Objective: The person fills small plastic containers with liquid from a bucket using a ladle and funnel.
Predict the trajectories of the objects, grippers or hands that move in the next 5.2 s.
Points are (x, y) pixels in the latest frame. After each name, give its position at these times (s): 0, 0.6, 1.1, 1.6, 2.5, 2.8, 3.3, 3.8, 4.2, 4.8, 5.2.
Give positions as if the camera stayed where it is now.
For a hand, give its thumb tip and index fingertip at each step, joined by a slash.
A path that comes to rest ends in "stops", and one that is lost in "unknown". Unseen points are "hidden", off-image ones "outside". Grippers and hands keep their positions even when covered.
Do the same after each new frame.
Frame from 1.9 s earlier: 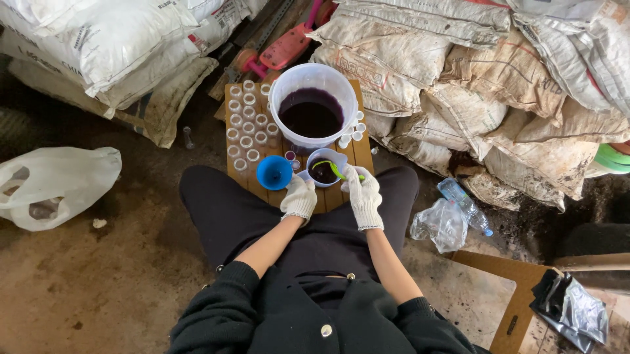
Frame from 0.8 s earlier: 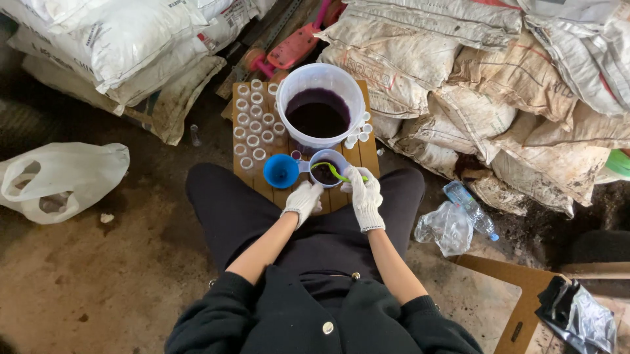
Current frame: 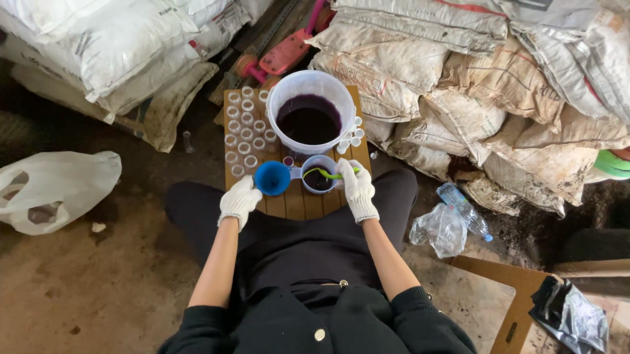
green plastic ladle: (330, 176) (327, 177) (328, 176) (318, 181) (328, 181) (331, 179) (337, 174) (329, 179) (331, 185) (330, 178) (335, 183)
blue plastic funnel: (272, 178) (272, 177) (268, 169) (287, 160) (291, 157) stops
left hand: (259, 194)/(257, 189) (281, 196)/(272, 181) (278, 183)/(272, 177) (298, 173)/(284, 169) (300, 174)/(290, 172) (300, 173)/(292, 169) (302, 177)/(292, 174) (300, 180)/(294, 178) (300, 183)/(295, 182) (300, 179)/(294, 180) (301, 176)/(293, 175)
right hand: (339, 159)/(338, 167) (336, 167)/(337, 172) (333, 168)/(334, 174) (319, 173)/(319, 179) (327, 172)/(328, 171) (342, 168)/(345, 169) (356, 172)/(355, 172) (339, 183)/(337, 182) (344, 176)/(341, 176) (345, 174)/(343, 175) (360, 168)/(353, 174)

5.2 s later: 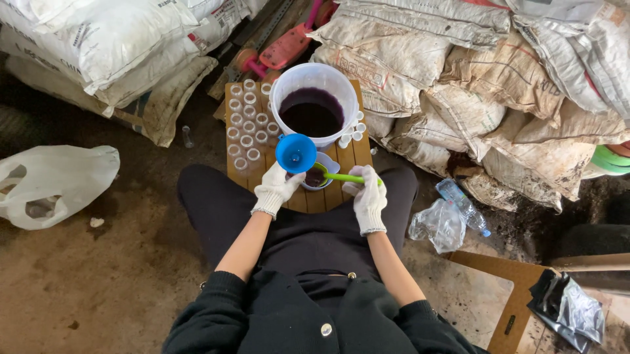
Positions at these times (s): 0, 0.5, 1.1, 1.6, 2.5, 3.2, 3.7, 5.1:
green plastic ladle: (337, 177) (343, 167) (336, 174) (336, 177) (364, 146) (343, 129) (327, 155) (327, 171)
right hand: (362, 163)/(355, 169) (383, 165)/(368, 169) (355, 165)/(348, 170) (370, 160)/(354, 168) (431, 148)/(406, 150) (416, 158)/(399, 162) (379, 156)/(367, 162) (327, 171)/(327, 168)

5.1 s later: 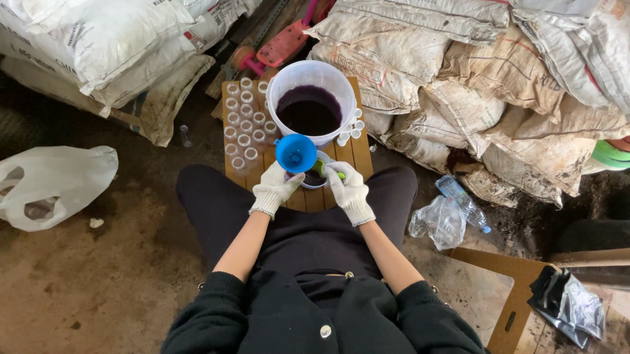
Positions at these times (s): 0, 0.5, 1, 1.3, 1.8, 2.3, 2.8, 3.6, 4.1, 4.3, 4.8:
green plastic ladle: (325, 171) (333, 173) (338, 173) (325, 173) (329, 171) (337, 169) (332, 165) (331, 181) (330, 171) (340, 181) (339, 172)
left hand: (301, 178)/(293, 180) (300, 176)/(293, 176) (301, 179)/(295, 182) (297, 174)/(294, 176) (293, 175)/(288, 169) (299, 174)/(289, 167) (309, 171)/(301, 172) (308, 179)/(294, 173) stops
right hand: (325, 170)/(325, 168) (362, 161)/(363, 165) (354, 173)/(352, 172) (333, 175)/(334, 171) (337, 168)/(337, 165) (360, 160)/(365, 162) (336, 162)/(337, 158) (336, 168)/(334, 170) (332, 172)/(333, 169) (327, 171)/(327, 171) (357, 157)/(350, 164)

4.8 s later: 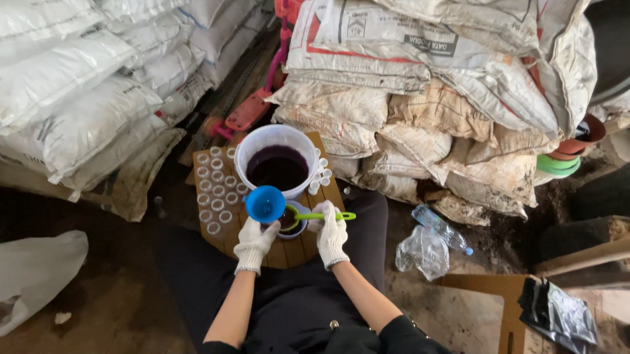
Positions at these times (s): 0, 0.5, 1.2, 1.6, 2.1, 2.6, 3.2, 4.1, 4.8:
green plastic ladle: (309, 216) (304, 211) (315, 218) (305, 220) (309, 211) (305, 209) (301, 216) (307, 213) (311, 190)
right hand: (324, 200)/(319, 208) (316, 205)/(314, 210) (298, 218)/(301, 214) (314, 210)/(317, 207) (319, 206)/(323, 203) (312, 212)/(312, 209) (304, 213)/(307, 209) (323, 200)/(327, 201) (341, 186)/(333, 186)

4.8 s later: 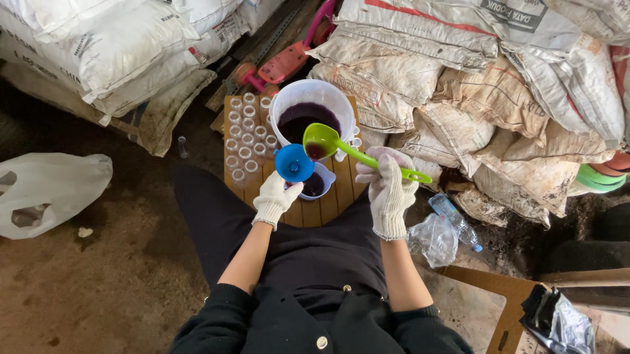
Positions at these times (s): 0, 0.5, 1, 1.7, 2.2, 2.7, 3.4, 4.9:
green plastic ladle: (354, 153) (346, 130) (333, 159) (334, 158) (352, 173) (329, 179) stops
right hand: (388, 154)/(378, 153) (394, 160)/(390, 155) (365, 160)/(362, 163) (368, 166)/(366, 169) (368, 168)/(368, 168) (329, 176)/(332, 172) (340, 175)/(343, 172) (341, 182)/(342, 180)

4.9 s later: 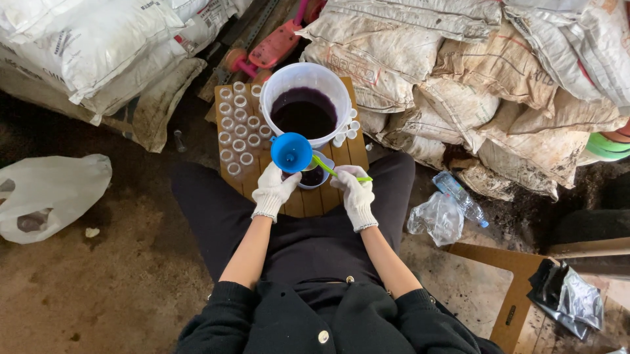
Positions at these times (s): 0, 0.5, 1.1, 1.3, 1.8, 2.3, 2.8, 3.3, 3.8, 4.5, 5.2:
green plastic ladle: (327, 169) (325, 177) (333, 173) (345, 166) (358, 145) (339, 128) (327, 145) (353, 130) (332, 177) (342, 170) (341, 176)
right hand: (337, 172)/(339, 170) (335, 170)/(336, 169) (353, 163)/(352, 167) (374, 152)/(371, 157) (403, 142)/(397, 147) (395, 145)/(388, 146) (369, 154)/(368, 156) (390, 147)/(384, 144) (340, 175)/(337, 174) (324, 169)/(326, 166) (326, 171)/(326, 169)

